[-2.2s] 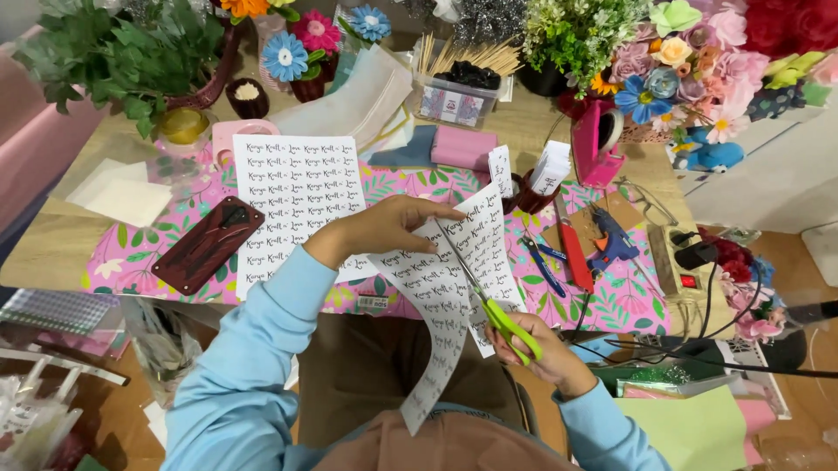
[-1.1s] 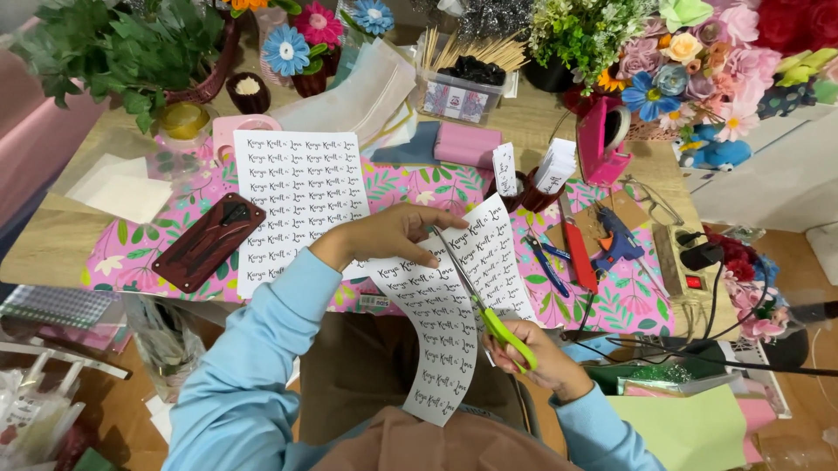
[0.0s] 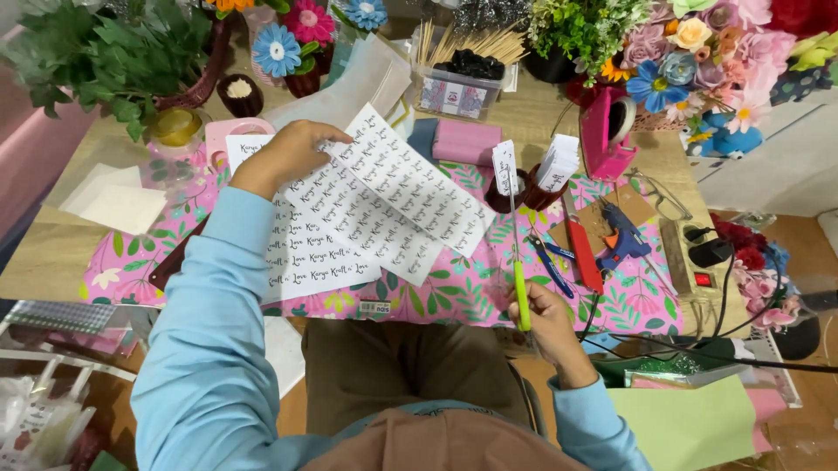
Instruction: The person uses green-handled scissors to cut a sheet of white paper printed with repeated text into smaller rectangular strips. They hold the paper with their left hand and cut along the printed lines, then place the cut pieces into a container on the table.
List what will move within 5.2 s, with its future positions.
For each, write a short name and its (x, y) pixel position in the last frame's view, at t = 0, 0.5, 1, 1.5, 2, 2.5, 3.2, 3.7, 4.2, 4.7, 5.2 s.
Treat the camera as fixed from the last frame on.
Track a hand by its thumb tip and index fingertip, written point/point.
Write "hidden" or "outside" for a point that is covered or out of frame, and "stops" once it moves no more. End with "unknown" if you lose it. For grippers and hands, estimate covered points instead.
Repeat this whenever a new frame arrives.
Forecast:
green-handled scissors: (519, 268) (508, 258) (514, 270) (524, 289) (518, 290) (523, 270) (507, 323) (474, 319) (472, 319) (477, 325) (482, 323)
printed paper half-sheet: (412, 183) (371, 181) (383, 271) (397, 287) (400, 283) (402, 278) (395, 241) (405, 254) (407, 256) (411, 259) (411, 269)
printed paper half-sheet: (367, 229) (364, 225) (350, 221) stops
left hand: (323, 160)/(347, 143) (323, 157)/(311, 141) (315, 294)/(296, 280) (326, 314)/(275, 301) (425, 297)/(433, 308) (444, 300)/(446, 303) (443, 263)/(450, 264) (458, 273)/(456, 261) (459, 280)/(449, 254) (466, 284)/(460, 275) (471, 294)/(465, 301)
right hand: (504, 306)/(509, 306) (490, 286)/(492, 291) (499, 301)/(495, 301) (501, 317)/(500, 310) (496, 319)/(500, 319) (504, 299)/(502, 299) (519, 370)/(491, 359) (473, 364)/(459, 353) (477, 358)/(459, 354) (478, 362)/(465, 364) (482, 359)/(471, 363)

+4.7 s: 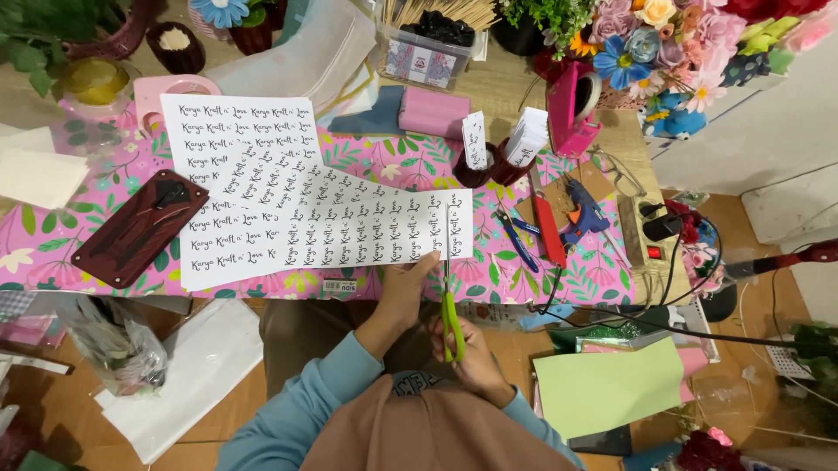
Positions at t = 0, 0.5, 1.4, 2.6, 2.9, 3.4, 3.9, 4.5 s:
printed paper half-sheet: (380, 230) (380, 241) (383, 248) (372, 251) (366, 251) (376, 221) (383, 226) (382, 232)
left hand: (436, 256)/(430, 246) (441, 266)/(435, 272) (421, 265)/(426, 282) (418, 269)/(421, 273) (414, 263)/(420, 268) (424, 240)/(419, 225) (432, 247)/(422, 227) (425, 246)/(406, 219)
right hand: (449, 333)/(436, 335) (453, 329)/(441, 334) (458, 323)/(445, 332) (461, 313)/(453, 326) (463, 306)/(450, 318) (459, 338)/(434, 334) (451, 328)/(436, 331) (442, 330)/(440, 339)

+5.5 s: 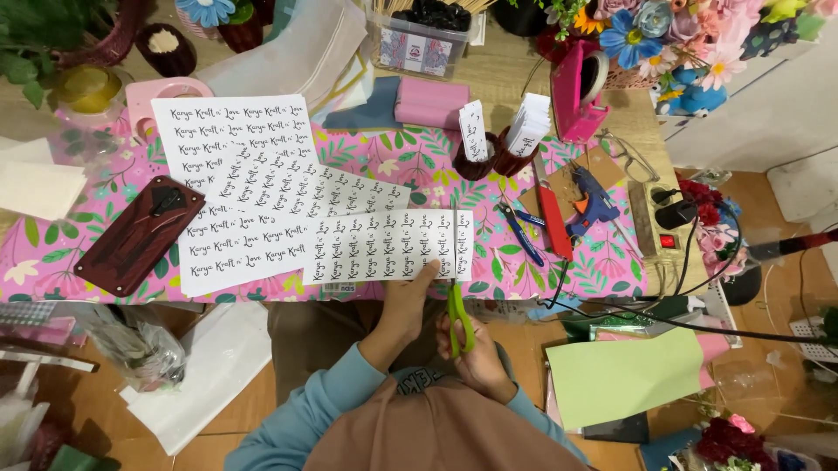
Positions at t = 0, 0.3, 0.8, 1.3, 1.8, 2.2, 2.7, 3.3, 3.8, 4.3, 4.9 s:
green-handled scissors: (456, 288) (453, 284) (458, 285) (461, 284) (481, 277) (500, 240) (491, 304) (468, 302) (461, 303) (466, 298) (466, 291)
printed paper half-sheet: (388, 246) (379, 246) (378, 246) (378, 246) (389, 257) (430, 265) (389, 231) (395, 236) (390, 238) (403, 248) (403, 254)
left hand: (436, 263)/(417, 238) (435, 262)/(422, 240) (434, 264)/(424, 250) (434, 264)/(424, 251) (445, 266)/(442, 266) (475, 277)/(467, 260) (440, 242)/(420, 213) (444, 255)/(428, 222) (436, 257)/(429, 236) (444, 270)/(434, 242) (448, 275)/(441, 253)
right hand: (456, 320)/(445, 328) (450, 316)/(448, 331) (461, 314)/(452, 328) (465, 308)/(458, 324) (500, 304)/(473, 315) (485, 277)/(488, 271) (507, 352)/(477, 336) (473, 346)/(453, 336) (461, 342)/(454, 346) (465, 337)/(456, 340) (466, 322)/(456, 329)

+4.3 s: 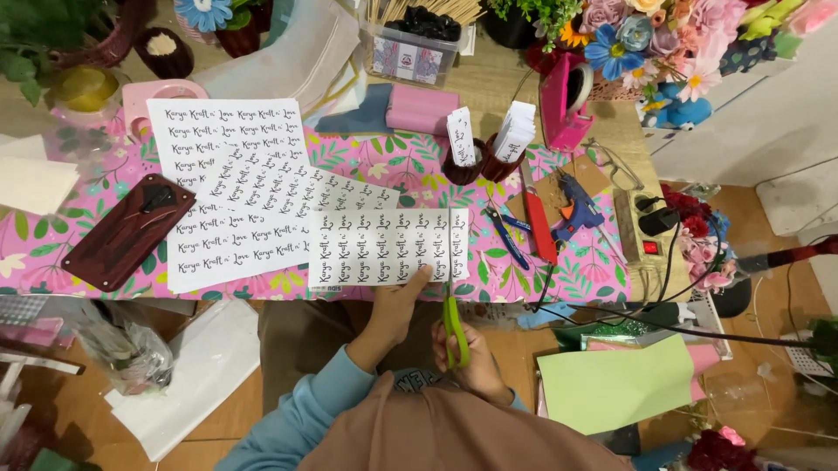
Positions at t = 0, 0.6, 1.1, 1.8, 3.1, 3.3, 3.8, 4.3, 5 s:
green-handled scissors: (450, 298) (452, 292) (455, 279) (441, 293) (448, 293) (453, 288) (454, 290) (463, 287) (459, 294)
printed paper half-sheet: (389, 247) (390, 254) (384, 244) (382, 223) (396, 237) (397, 245) (398, 248) (406, 243) (382, 216)
small printed paper strip: hidden hidden hidden hidden hidden (463, 244) (465, 247) (473, 245) (444, 263)
left hand: (429, 269)/(420, 242) (433, 275)/(428, 254) (412, 259)/(414, 242) (428, 243)/(413, 220) (438, 260)/(427, 237) (443, 268)/(435, 249) (423, 264)/(413, 242) (434, 260)/(419, 236) (418, 234)/(401, 208)
right hand: (449, 336)/(441, 340) (451, 323)/(441, 330) (479, 300)/(451, 319) (447, 333)/(427, 331) (451, 326)/(440, 334) (460, 320)/(442, 327) (456, 322)/(444, 329) (462, 317)/(454, 329) (479, 327)/(445, 329)

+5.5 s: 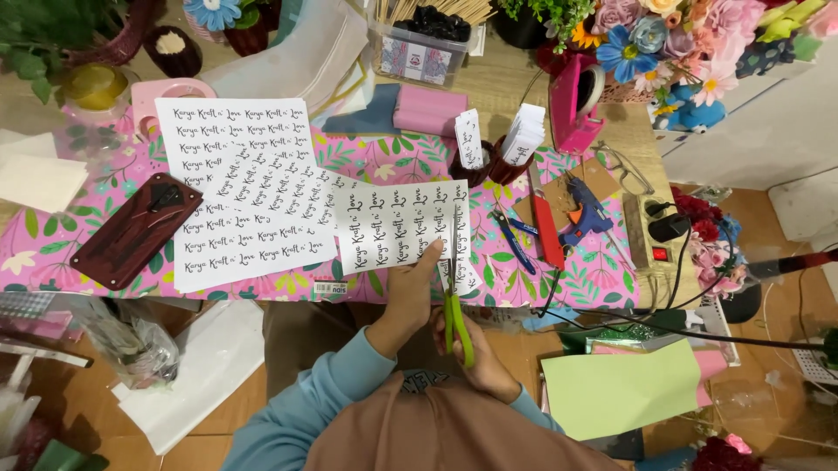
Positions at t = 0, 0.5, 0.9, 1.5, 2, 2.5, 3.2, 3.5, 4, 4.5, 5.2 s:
printed paper half-sheet: (402, 225) (408, 226) (413, 230) (416, 244) (411, 245) (392, 223) (421, 223) (421, 223) (430, 234) (434, 250) (428, 256)
left hand: (438, 244)/(425, 219) (432, 242)/(419, 218) (434, 248)/(419, 223) (441, 262)/(430, 240) (437, 262)/(429, 249) (419, 242)/(395, 282) (443, 245)/(430, 222) (442, 244)/(429, 220) (451, 257)/(435, 232) (455, 275)/(437, 250) (432, 274)/(421, 250)
right hand: (457, 340)/(436, 332) (457, 336)/(446, 337) (456, 336)/(448, 341) (462, 326)/(450, 334) (461, 313)/(453, 326) (484, 331)/(451, 330) (457, 335)/(442, 333) (451, 330)/(446, 337) (459, 331)/(451, 337) (469, 332)/(454, 337) (463, 331)/(458, 348)

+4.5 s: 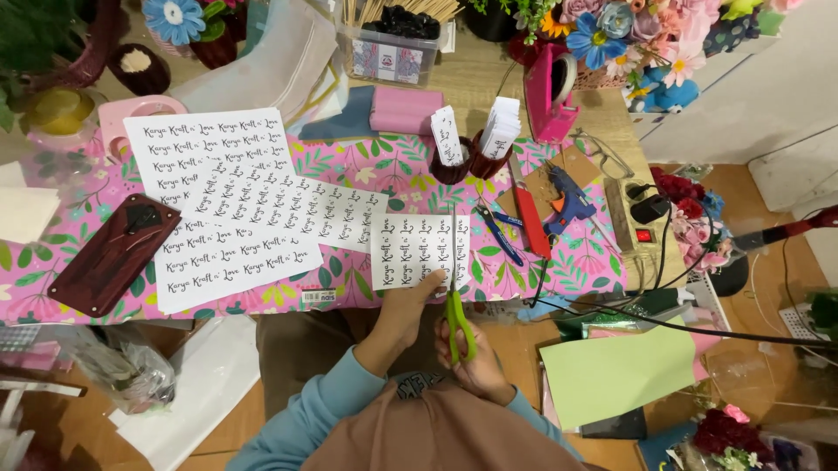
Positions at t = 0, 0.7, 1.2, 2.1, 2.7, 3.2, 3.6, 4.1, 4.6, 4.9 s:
green-handled scissors: (454, 294) (451, 298) (448, 295) (437, 306) (436, 300) (442, 297) (447, 298) (455, 299) (455, 300) (455, 293)
printed paper half-sheet: (418, 251) (412, 257) (405, 256) (392, 222) (410, 230) (418, 239) (423, 248) (428, 257) (425, 259) (413, 241)
left hand: (440, 274)/(421, 251) (418, 275)/(405, 252) (410, 273)/(410, 265) (404, 241)/(373, 215) (417, 250)/(405, 227) (426, 260)/(415, 238) (432, 267)/(426, 249) (421, 276)/(404, 237) (421, 280)/(413, 241) (414, 264)/(399, 224)
right hand: (459, 330)/(445, 336) (453, 330)/(450, 346) (455, 325)/(446, 340) (445, 350)/(423, 339) (434, 338)/(426, 339) (446, 336)/(434, 337) (446, 333)/(437, 337) (454, 333)/(445, 341) (453, 325)/(457, 348) (476, 323)/(448, 335)

